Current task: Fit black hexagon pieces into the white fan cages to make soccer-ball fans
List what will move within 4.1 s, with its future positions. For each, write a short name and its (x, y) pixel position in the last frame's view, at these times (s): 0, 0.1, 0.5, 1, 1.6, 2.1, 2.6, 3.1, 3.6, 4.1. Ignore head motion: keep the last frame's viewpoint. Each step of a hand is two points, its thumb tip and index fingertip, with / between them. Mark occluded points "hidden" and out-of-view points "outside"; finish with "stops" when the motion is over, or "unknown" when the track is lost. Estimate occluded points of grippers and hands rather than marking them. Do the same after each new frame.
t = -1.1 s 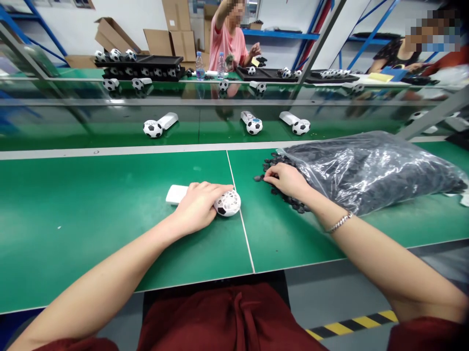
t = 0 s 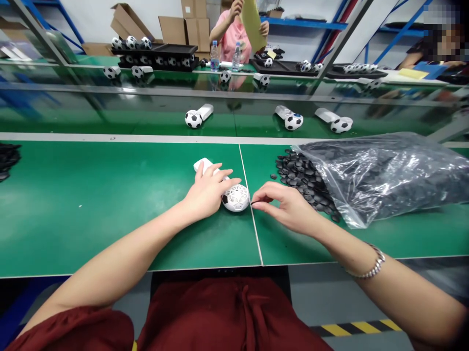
white soccer-ball handheld fan: (224, 188) (224, 188) (225, 186) (225, 186) (229, 189) (229, 191) (231, 189) (228, 187) (232, 183) (231, 184)
black hexagon piece: (254, 203) (245, 208) (237, 206) (237, 206) (232, 211) (227, 211) hidden hidden hidden hidden
black hexagon piece: (273, 176) (273, 176) (273, 176) (273, 176) (271, 172) (244, 210) (241, 209) (231, 208) hidden hidden
left hand: (218, 192)/(239, 181) (223, 202)/(242, 181) (242, 215)/(243, 184) (239, 211)/(242, 185) (235, 218)/(244, 189) (235, 220)/(244, 195) (239, 213)/(245, 196) (235, 217)/(236, 190) (231, 207)/(230, 185) (228, 202)/(230, 188)
right hand: (254, 205)/(253, 206) (250, 208)/(248, 209) (243, 207)/(246, 205) (239, 207)/(242, 191) (276, 177)/(270, 178) (246, 210)/(247, 210) (245, 204)/(251, 205) (283, 188)/(285, 191) (231, 198)/(230, 198) (230, 198)/(232, 198)

